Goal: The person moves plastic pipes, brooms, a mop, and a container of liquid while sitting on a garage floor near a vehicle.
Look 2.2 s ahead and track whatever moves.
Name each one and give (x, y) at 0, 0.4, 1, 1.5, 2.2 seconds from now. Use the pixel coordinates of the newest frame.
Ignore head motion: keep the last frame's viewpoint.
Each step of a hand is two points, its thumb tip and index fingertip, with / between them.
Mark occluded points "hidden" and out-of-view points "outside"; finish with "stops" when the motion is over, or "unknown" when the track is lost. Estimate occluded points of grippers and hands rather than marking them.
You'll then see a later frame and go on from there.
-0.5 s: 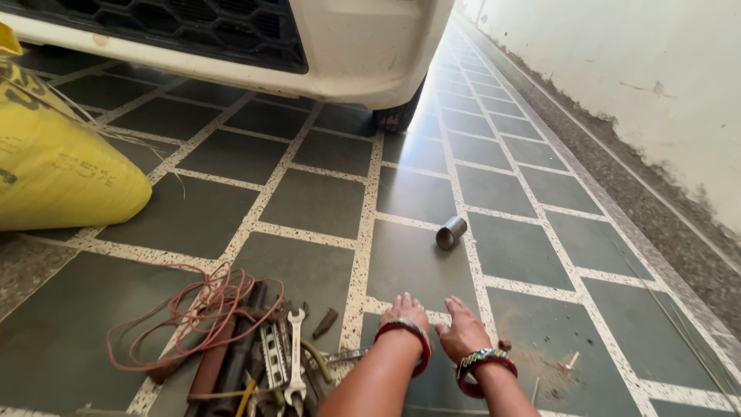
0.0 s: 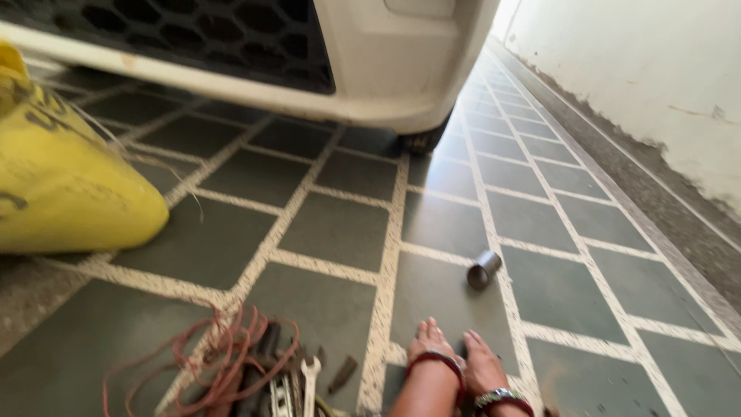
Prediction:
short gray plastic pipe: (484, 269) (484, 269) (487, 267) (478, 278) (458, 311)
left hand: (458, 379)/(441, 327) (457, 352)/(443, 316) (459, 331)/(444, 292) (462, 339)/(449, 287) (453, 354)/(435, 306)
right hand: (456, 355)/(467, 332) (466, 331)/(481, 305) (463, 296)/(473, 267) (473, 299)/(488, 289) (456, 350)/(468, 324)

